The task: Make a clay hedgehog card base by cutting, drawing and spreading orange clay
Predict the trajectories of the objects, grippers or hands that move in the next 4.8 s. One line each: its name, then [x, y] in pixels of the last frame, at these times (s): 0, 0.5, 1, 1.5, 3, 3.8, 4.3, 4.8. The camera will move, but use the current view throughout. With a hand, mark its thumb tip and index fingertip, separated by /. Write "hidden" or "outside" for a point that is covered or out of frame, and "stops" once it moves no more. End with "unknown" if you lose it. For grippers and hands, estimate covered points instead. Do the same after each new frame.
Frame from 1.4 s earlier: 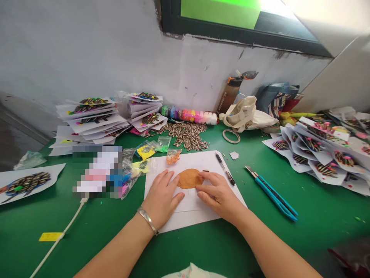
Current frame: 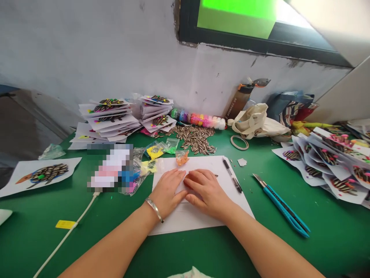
left hand: [186, 191]/[187, 173] [182, 188]/[185, 181] stops
right hand: [187, 196]/[185, 183] [187, 193]/[185, 183] [188, 191]/[185, 178] [189, 189]/[187, 175] [195, 201]/[189, 187] [194, 202]/[186, 184] [193, 204]/[186, 185] unknown

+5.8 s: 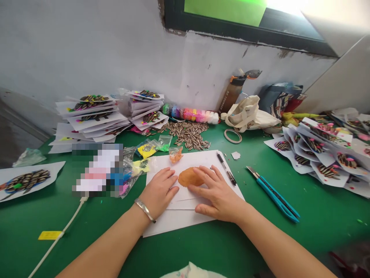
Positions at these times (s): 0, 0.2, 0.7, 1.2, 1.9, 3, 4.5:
right hand: [197, 208]/[189, 187] [205, 191]/[198, 176] [213, 190]/[208, 177] [209, 191]/[204, 174] [208, 187]/[203, 174] [204, 184]/[201, 168] [218, 170]/[215, 174]

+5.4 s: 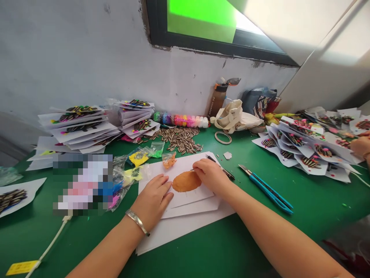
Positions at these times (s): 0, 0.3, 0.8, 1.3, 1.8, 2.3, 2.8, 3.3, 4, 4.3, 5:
right hand: [199, 167]/[195, 172] [198, 167]/[194, 173] [194, 165]/[190, 170] [195, 169]/[192, 173] [192, 169]/[191, 175] [191, 169]/[189, 175] [190, 170]/[189, 175] [190, 170]/[189, 175] [185, 172]/[185, 178] [183, 173]/[184, 179] [179, 178]/[181, 182]

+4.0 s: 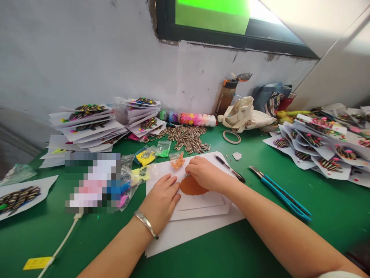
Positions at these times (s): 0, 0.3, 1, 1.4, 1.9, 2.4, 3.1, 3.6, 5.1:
striped sunflower seed: hidden hidden hidden hidden hidden hidden [186, 173] [197, 175] [201, 173]
left hand: [178, 193]/[181, 185] [178, 193]/[181, 185] [178, 193]/[183, 185] [178, 193]/[182, 183] [177, 193]/[180, 183] [177, 193]/[180, 184] [177, 194]/[179, 183] [174, 193]/[181, 181] [173, 190]/[185, 176]
right hand: [192, 172]/[193, 179] [191, 174]/[191, 180] [187, 179]/[189, 183] [186, 180]/[188, 183] [186, 181]/[187, 184] [185, 184]/[186, 186] [193, 176]/[188, 177] [204, 177]/[197, 178] [208, 175]/[201, 177]

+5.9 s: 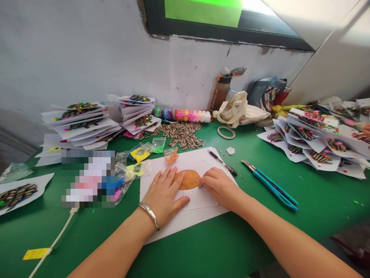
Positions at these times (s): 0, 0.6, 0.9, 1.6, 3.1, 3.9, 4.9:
striped sunflower seed: [200, 185] [201, 184] [201, 183] [203, 180] [199, 186] [192, 191] hidden
left hand: [186, 197]/[184, 174] [186, 196]/[184, 175] [186, 196]/[184, 174] [187, 196]/[184, 174] [187, 196]/[183, 174] [188, 197]/[184, 175] [192, 204]/[184, 175]
right hand: [205, 183]/[199, 186] [204, 180]/[199, 184] [205, 180]/[200, 184] [207, 176]/[202, 180] [205, 183]/[199, 186] [198, 190]/[196, 195] [190, 191]/[187, 192]

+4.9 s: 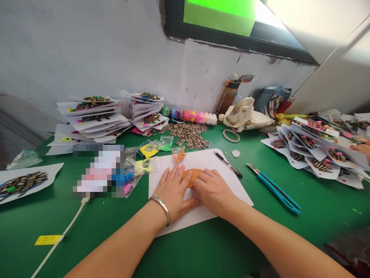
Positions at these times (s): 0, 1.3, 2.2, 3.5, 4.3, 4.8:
right hand: [198, 188]/[195, 189] [192, 188]/[190, 189] [203, 185]/[201, 190] [213, 182]/[212, 186] [211, 191]/[205, 179] [211, 187]/[205, 176]

